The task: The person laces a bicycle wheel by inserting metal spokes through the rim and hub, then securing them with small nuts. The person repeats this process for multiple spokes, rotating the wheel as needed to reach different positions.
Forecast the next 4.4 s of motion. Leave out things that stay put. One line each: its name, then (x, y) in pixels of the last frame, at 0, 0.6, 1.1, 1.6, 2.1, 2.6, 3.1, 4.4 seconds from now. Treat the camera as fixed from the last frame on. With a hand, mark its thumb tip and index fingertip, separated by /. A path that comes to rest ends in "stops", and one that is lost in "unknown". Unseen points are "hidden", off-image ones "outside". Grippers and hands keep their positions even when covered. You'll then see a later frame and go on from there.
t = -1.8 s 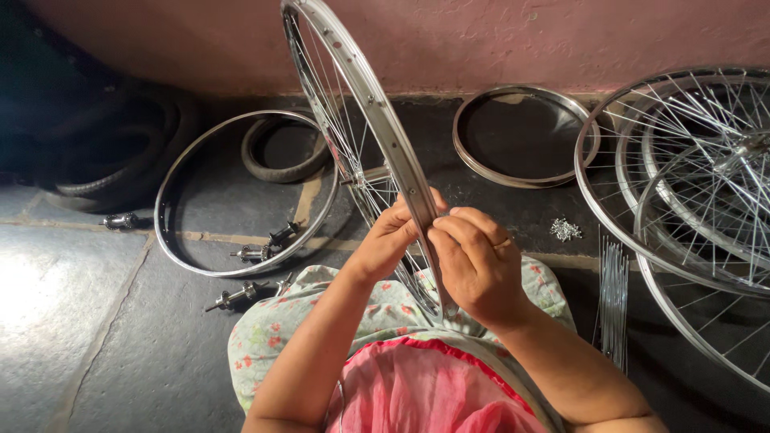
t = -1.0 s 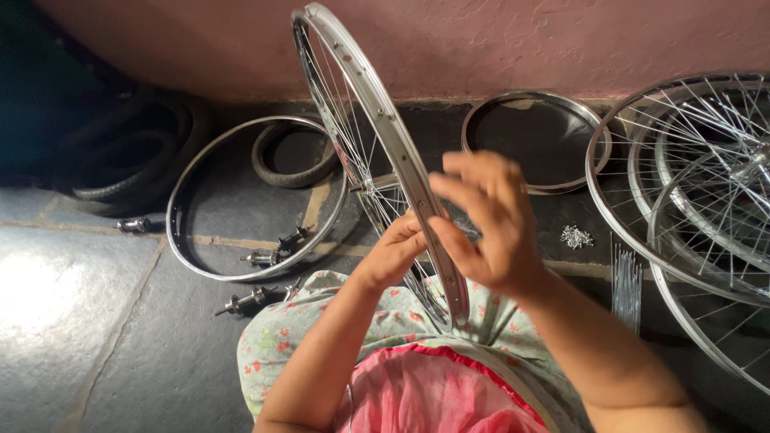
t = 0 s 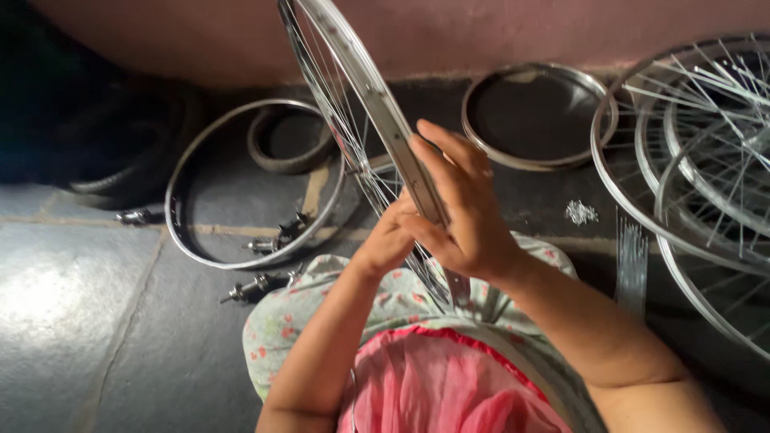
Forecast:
left hand: (430, 217)/(443, 206) (431, 215)/(440, 219) (428, 224)/(437, 218) (429, 227)/(437, 217) (429, 232)/(445, 238) (441, 282)/(442, 271) (447, 270)/(456, 261) (398, 167)/(319, 92)
right hand: (407, 217)/(425, 147) (442, 300)/(440, 268) (467, 279)/(462, 256) (460, 274)/(449, 276) (455, 276)/(443, 284) (457, 284)/(440, 284) (461, 280)/(442, 280) (402, 305)/(382, 298)

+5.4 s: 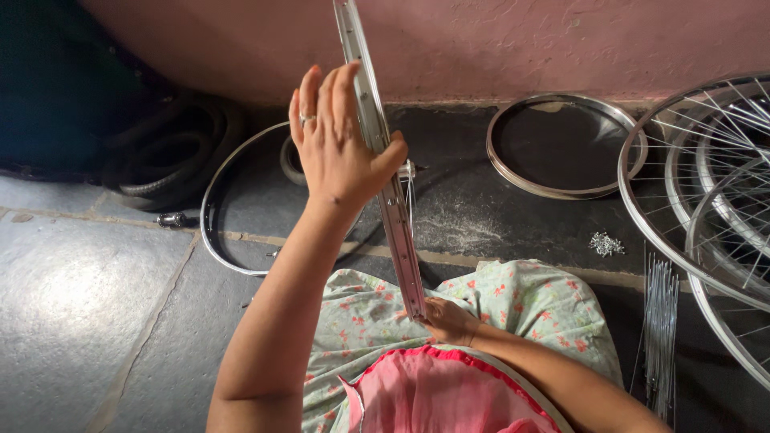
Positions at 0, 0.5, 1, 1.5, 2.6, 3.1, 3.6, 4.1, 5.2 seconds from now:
partly laced silver bicycle wheel: (390, 171) (396, 179) (388, 182) (441, 185) (438, 159) (440, 141) (438, 144) (440, 142) (444, 142)
thin metal spoke: hidden hidden hidden hidden (589, 211) (537, 173) (522, 163) (529, 167) (529, 170)
left hand: (389, 140)/(351, 68) (352, 163)/(319, 87) (306, 230)/(275, 145) (314, 232)/(290, 141) (321, 212)/(296, 131) (338, 200)/(310, 120) (333, 201)/(297, 129) (338, 203)/(300, 130) (343, 207)/(304, 133)
right hand: (405, 318)/(392, 306) (426, 320)/(422, 292) (495, 303)/(493, 289) (647, 346)/(689, 353) (592, 233)/(585, 218) (556, 159)/(545, 162) (535, 161)/(542, 160) (527, 166)/(538, 163) (526, 169)/(537, 166)

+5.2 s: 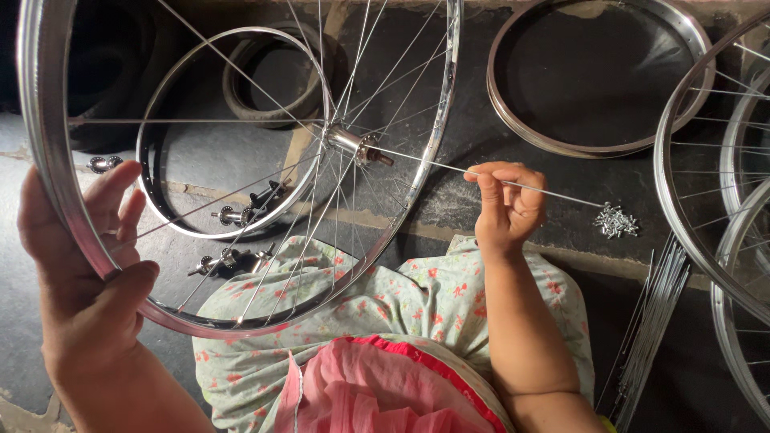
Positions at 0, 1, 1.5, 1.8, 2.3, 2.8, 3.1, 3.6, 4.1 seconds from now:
partly laced silver bicycle wheel: (346, 141) (348, 147) (363, 150) (371, 151) (367, 152) stops
thin metal spoke: (487, 176) (385, 148) (387, 152) (302, 139) (217, 115) (242, 73) (260, 86) (257, 96) hidden
left hand: (148, 282)/(41, 168) (99, 279)/(104, 193) (317, 126)/(328, 126) (235, 126)/(239, 121) (159, 89)/(159, 98) (278, 28)/outside (232, 29)/outside (195, 42)/(217, 64) (173, 209)/(196, 206)
right hand: (484, 174)/(499, 172) (422, 162)/(414, 156) (411, 170)/(414, 156) (416, 170)/(422, 159) (412, 170)/(416, 162) (406, 176)/(412, 171) stops

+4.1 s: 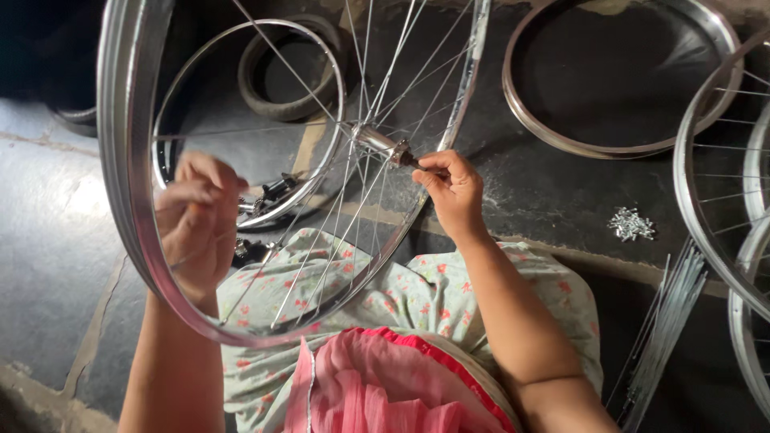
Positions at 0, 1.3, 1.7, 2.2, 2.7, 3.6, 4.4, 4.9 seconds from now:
partly laced silver bicycle wheel: (377, 142) (282, 240) (284, 257) (283, 229) (278, 221) (330, 141) (299, 182) (286, 235)
left hand: (192, 195)/(214, 193) (185, 300)/(175, 238) (203, 353)/(147, 295) (229, 353)/(220, 335) (199, 371)/(183, 357) (199, 295)/(177, 281) (230, 319)/(214, 305) (327, 334)/(306, 314)
right hand: (416, 172)/(423, 166) (123, 354)/(140, 250) (149, 372)/(226, 306) (241, 302)/(245, 305) (359, 290)/(349, 259) (602, 234)/(604, 227) (533, 267)/(535, 259) outside

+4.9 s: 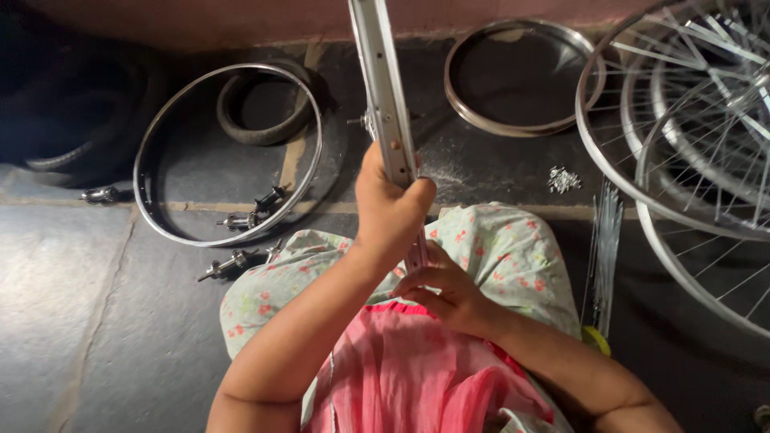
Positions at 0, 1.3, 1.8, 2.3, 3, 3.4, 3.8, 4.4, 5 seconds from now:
partly laced silver bicycle wheel: (387, 120) (395, 125) (392, 122) (379, 123) (388, 122) (370, 127) (344, 134) (337, 139) (332, 139)
left hand: (425, 179)/(411, 164) (399, 183)/(413, 177) (406, 218)/(422, 211) (415, 250)/(431, 251) (412, 210)/(421, 199) (406, 212)/(413, 203) (391, 193)/(398, 189) (386, 204)/(392, 193) (386, 201)/(390, 196)
right hand: (409, 293)/(402, 290) (408, 307)/(399, 304) (393, 311)/(384, 304) (401, 304)/(393, 301) (411, 303)/(404, 301) (409, 308)/(404, 307) (437, 283)/(429, 276) (389, 221)/(382, 215) (377, 217)/(375, 214)

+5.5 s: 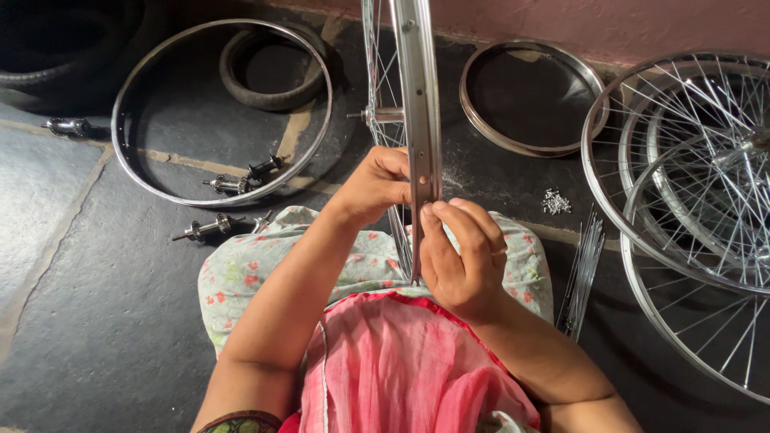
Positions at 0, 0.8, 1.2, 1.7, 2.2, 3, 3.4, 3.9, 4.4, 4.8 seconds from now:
left hand: (422, 194)/(424, 189) (409, 192)/(429, 196) (412, 195)/(419, 190) (411, 182)/(423, 193) (407, 188)/(415, 196) (408, 196)/(413, 205) (395, 190)/(414, 180) (408, 191)/(420, 204) (410, 196)/(418, 210) (408, 193)/(413, 207)
right hand: (432, 220)/(427, 205) (425, 211)/(423, 200) (427, 211)/(420, 200) (407, 249)/(449, 214) (400, 261)/(425, 214) (397, 264)/(417, 216) (398, 263)/(422, 217) (398, 263)/(423, 215) (400, 263)/(425, 213) (395, 262)/(418, 214)

